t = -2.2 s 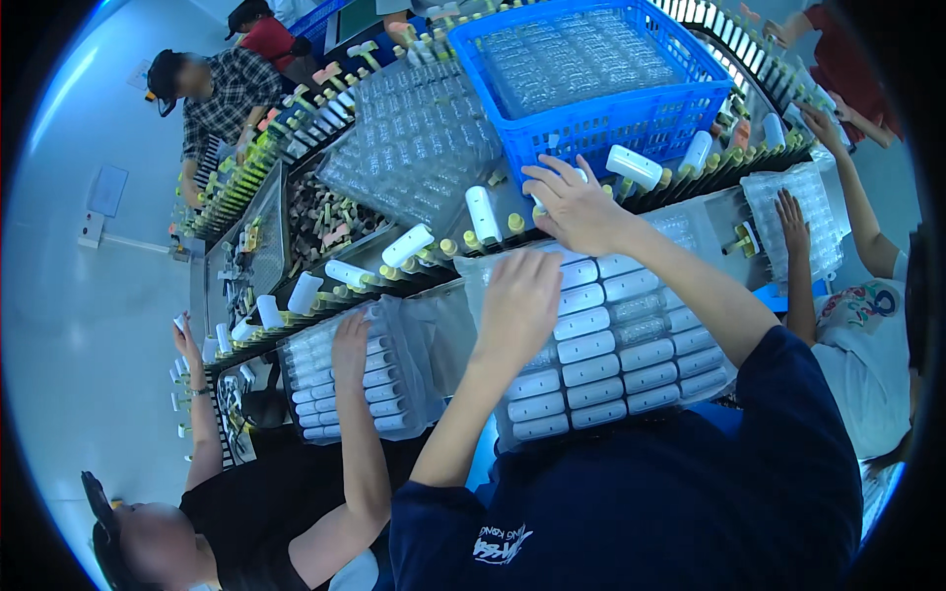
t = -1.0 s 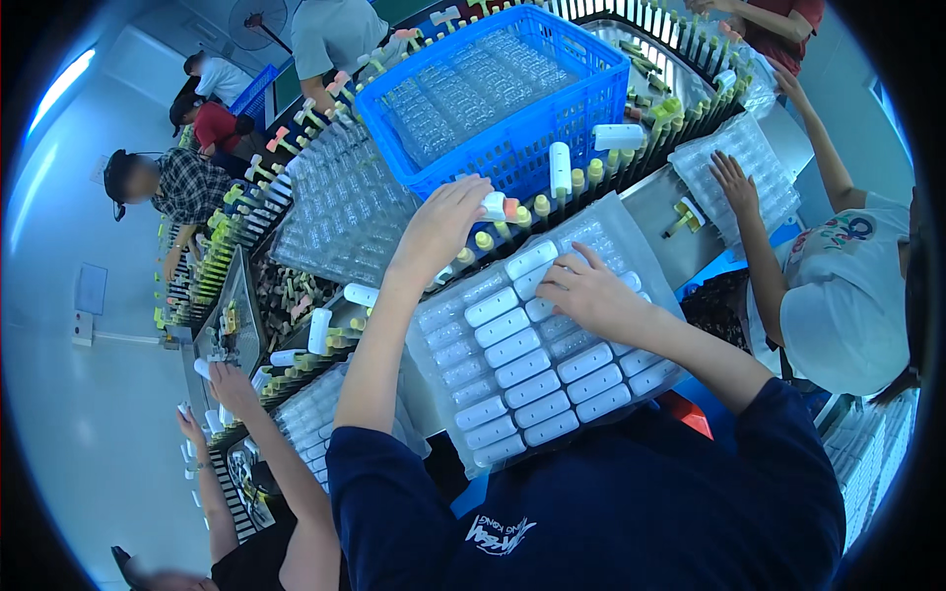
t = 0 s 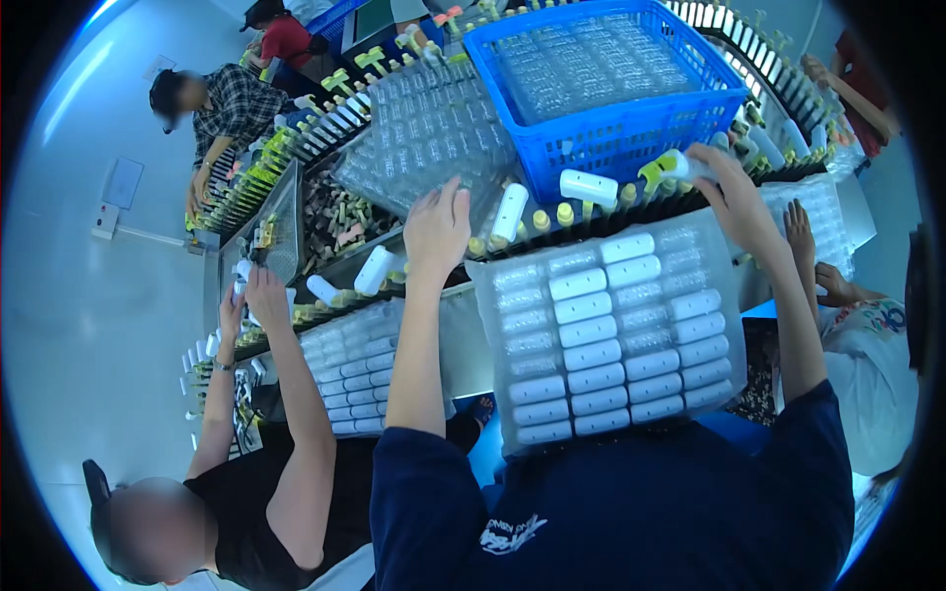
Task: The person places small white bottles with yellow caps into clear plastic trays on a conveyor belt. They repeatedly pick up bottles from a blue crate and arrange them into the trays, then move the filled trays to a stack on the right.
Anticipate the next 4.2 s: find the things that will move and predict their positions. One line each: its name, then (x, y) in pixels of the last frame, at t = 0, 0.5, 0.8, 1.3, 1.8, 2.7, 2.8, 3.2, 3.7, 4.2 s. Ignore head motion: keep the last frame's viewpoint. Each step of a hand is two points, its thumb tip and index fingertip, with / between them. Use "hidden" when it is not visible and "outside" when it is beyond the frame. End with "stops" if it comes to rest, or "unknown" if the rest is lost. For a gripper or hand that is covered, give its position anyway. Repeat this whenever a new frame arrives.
white plastic shell: (684, 165) (612, 178) (523, 209) hidden hidden hidden hidden hidden hidden hidden
white plastic shell: (537, 390) (537, 390) (537, 390) (543, 385) (426, 259) (308, 291) (301, 293) (499, 222) (409, 221) (369, 252)
white plastic shell: (633, 270) (633, 270) (633, 270) (630, 274) (627, 277) (626, 272) (628, 273) (641, 255) (690, 253) (674, 253)
left hand: (465, 198)/(457, 195) (371, 223)/(380, 216) (370, 288)/(349, 277) (554, 390)/(553, 372) (427, 286)/(420, 254) (296, 288)/(288, 288) (295, 295)/(290, 292) (504, 229)/(492, 201) (408, 212)/(402, 217) (387, 247)/(367, 252)
right hand: (700, 183)/(694, 154) (628, 184)/(607, 161) (545, 214)/(524, 188) (537, 277)/(513, 253) (618, 286)/(612, 267) (625, 285)/(620, 267) (623, 286)/(618, 266) (645, 269)/(642, 238) (697, 264)/(691, 239) (678, 260)/(671, 235)

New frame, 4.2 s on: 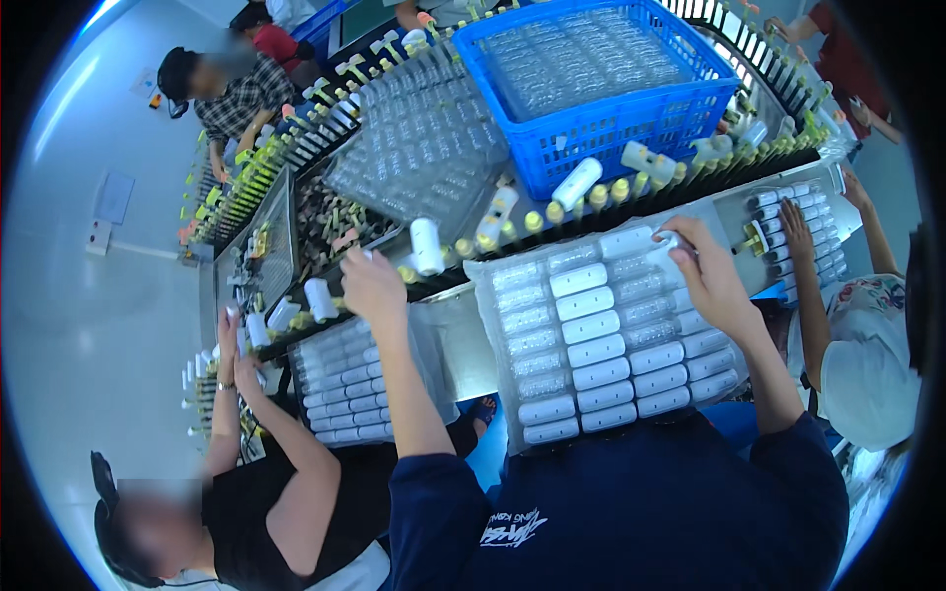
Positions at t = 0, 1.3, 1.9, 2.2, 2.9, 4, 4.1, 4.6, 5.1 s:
white plastic shell: (596, 350) hidden (600, 346) (537, 230) (420, 252) hidden hidden hidden hidden
white plastic shell: (656, 356) (656, 356) (656, 356) (657, 357) (660, 172) (438, 251) (418, 246) hidden hidden
white plastic shell: (547, 411) (547, 411) (547, 411) (547, 411) (547, 411) (549, 407) (550, 407) (496, 221) (436, 234)
left hand: (380, 252)/(360, 259) (610, 344)/(606, 326) (600, 356)/(608, 335) (526, 249)/(517, 220) (448, 255)/(418, 223) (563, 423)/(563, 401) (559, 421)/(560, 398) (485, 212)/(476, 211) (453, 240)/(426, 218)
right hand: (676, 251)/(668, 226) (495, 299)/(477, 275) (660, 371)/(655, 349) (669, 370)/(664, 342) (646, 189)/(651, 154) (452, 270)/(435, 233) (448, 289)/(423, 247) (661, 337)/(650, 313) (670, 346)/(664, 322)

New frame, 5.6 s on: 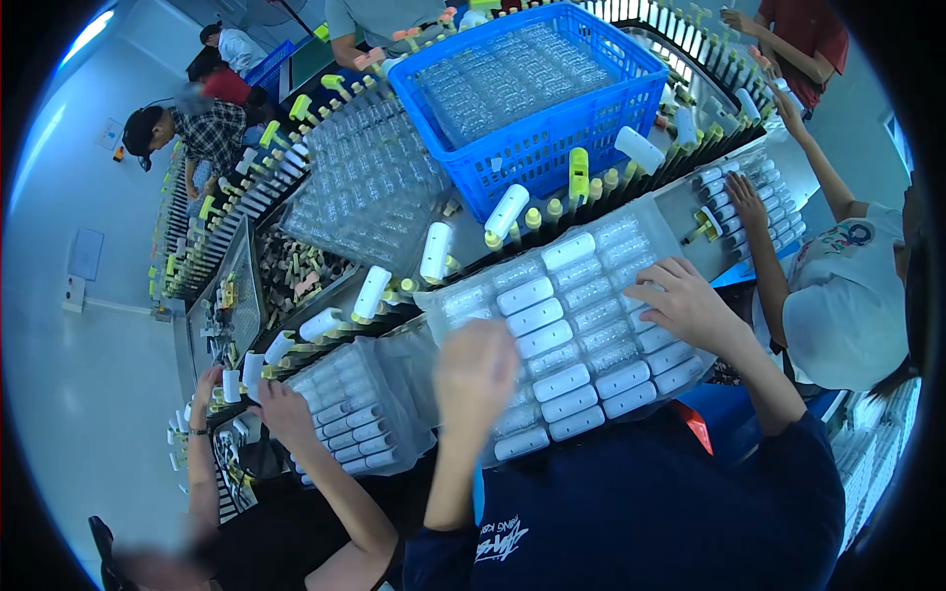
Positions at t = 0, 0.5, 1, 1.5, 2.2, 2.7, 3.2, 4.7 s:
white plastic shell: (645, 294) (532, 227) (411, 268) hidden hidden hidden hidden hidden
white plastic shell: (569, 403) (569, 403) (571, 399) (565, 344) (470, 238) (386, 278) hidden hidden
white plastic shell: (650, 316) (650, 316) hidden hidden (648, 315) (656, 296) (598, 148) hidden
white plastic shell: (562, 383) (562, 383) (562, 383) (562, 383) (562, 383) (562, 383) (562, 383) (528, 195)
left hand: (500, 345)/(490, 323) (564, 381)/(564, 357) (572, 411)/(575, 393) (552, 359)/(554, 326) (477, 259)/(472, 219) (395, 284)/(388, 258) (485, 368)/(481, 349) (524, 207)/(515, 182)
right hand: (647, 313)/(633, 291) (552, 238)/(526, 219) (424, 284)/(401, 260) (605, 306)/(588, 281) (647, 331)/(640, 310) (666, 301)/(659, 274) (596, 125)/(603, 129) (656, 345)/(648, 328)

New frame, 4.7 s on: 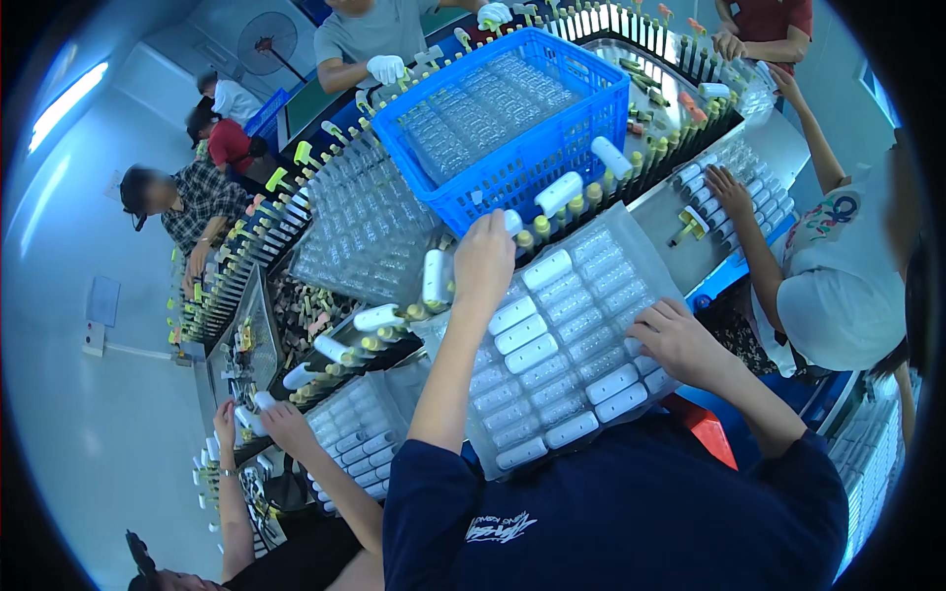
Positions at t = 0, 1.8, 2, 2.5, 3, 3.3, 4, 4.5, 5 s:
white plastic shell: (520, 334) hidden (530, 327) (394, 292) (351, 316) (326, 347) hidden hidden hidden
white plastic shell: (612, 384) (612, 384) (612, 384) (612, 384) (606, 391) (601, 388) (509, 231) (449, 284) (385, 331)
left hand: (508, 234)/(497, 212) (529, 345)/(525, 326) (528, 337)/(524, 316) (385, 290)/(385, 296) (342, 324)/(336, 331) (328, 353)/(306, 352) (371, 369)/(353, 351) (301, 346)/(295, 341) (261, 402)/(254, 402)
right hand: (645, 350)/(634, 335) (494, 333)/(472, 303) (606, 390)/(592, 375) (611, 403)/(602, 383) (610, 407)/(604, 385) (612, 393)/(603, 366) (516, 237)/(498, 220) (453, 311)/(434, 275) (390, 352)/(370, 314)

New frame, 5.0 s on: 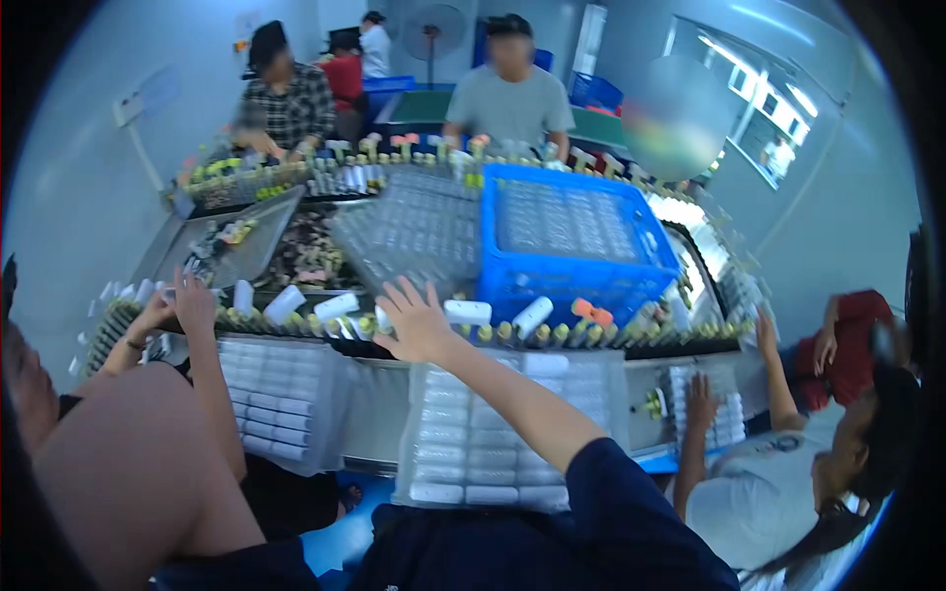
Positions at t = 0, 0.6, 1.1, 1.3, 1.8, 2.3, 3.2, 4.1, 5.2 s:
white plastic shell: hidden (495, 414) (502, 376) (470, 307) (411, 290) (349, 296) hidden hidden hidden
white plastic shell: (501, 374) (501, 374) (501, 374) (501, 374) (501, 374) (501, 374) (501, 374) (470, 291) hidden
white plastic shell: hidden hidden hidden hidden hidden hidden (582, 479) (601, 458) (442, 299)
left hand: (231, 285)/(224, 279) (490, 418)/(488, 401) (484, 391)/(485, 363) (464, 322)/(461, 293) (418, 296)/(406, 277) (359, 300)/(356, 276) (443, 344)/(445, 336) (473, 287)/(461, 283) (453, 508)/(458, 488)
right hand: (375, 334)/(381, 294) (544, 468)/(535, 444) (571, 494)/(571, 473) (574, 492)/(576, 472) (573, 481)/(575, 462) (562, 492)/(561, 471) (593, 492)/(598, 473) (616, 467)/(625, 442) (436, 314)/(454, 278)

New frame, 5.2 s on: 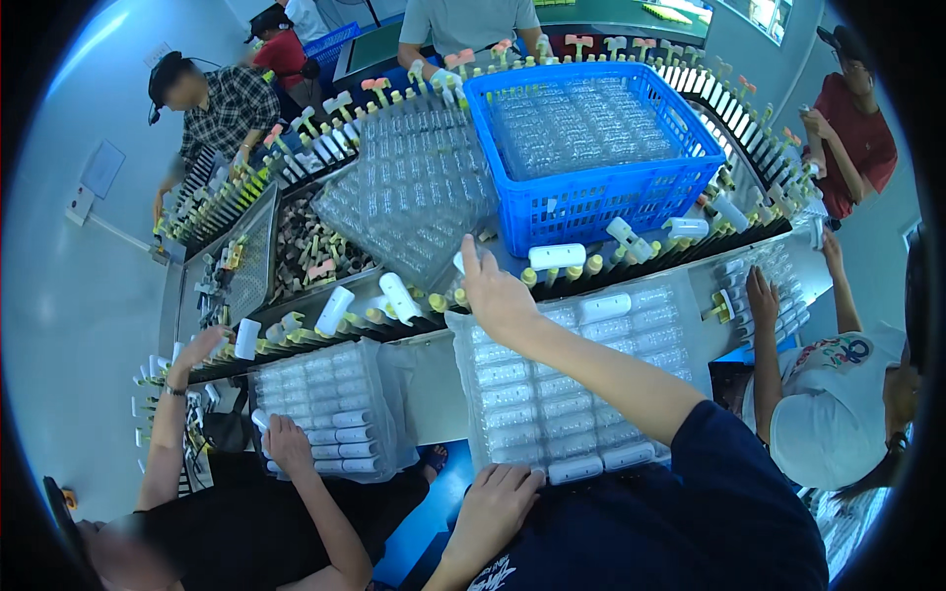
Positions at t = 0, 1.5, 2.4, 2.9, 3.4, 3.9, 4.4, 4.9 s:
white plastic shell: (517, 476) (385, 291) hidden hidden hidden hidden hidden hidden
white plastic shell: (605, 307) (614, 267) (448, 297) hidden hidden hidden hidden hidden
white plastic shell: (575, 468) (575, 468) (575, 468) (578, 467) (524, 325) (438, 260) (367, 296) hidden
white plastic shell: (628, 455) (628, 455) (628, 455) (628, 455) (618, 457) (661, 414) (652, 231) (567, 252)
left hand: (538, 496)/(538, 476) (393, 296)/(368, 274) (531, 488)/(531, 474) (554, 490)/(560, 469) (528, 339)/(507, 317) (451, 272)/(424, 259) (391, 309)/(367, 284) (476, 390)/(448, 365)
right hand: (464, 284)/(471, 238) (618, 276)/(617, 255) (456, 308)/(435, 279) (530, 393)/(511, 367) (622, 473)/(614, 453) (666, 431)/(665, 388) (668, 238)/(653, 215) (573, 276)/(558, 235)

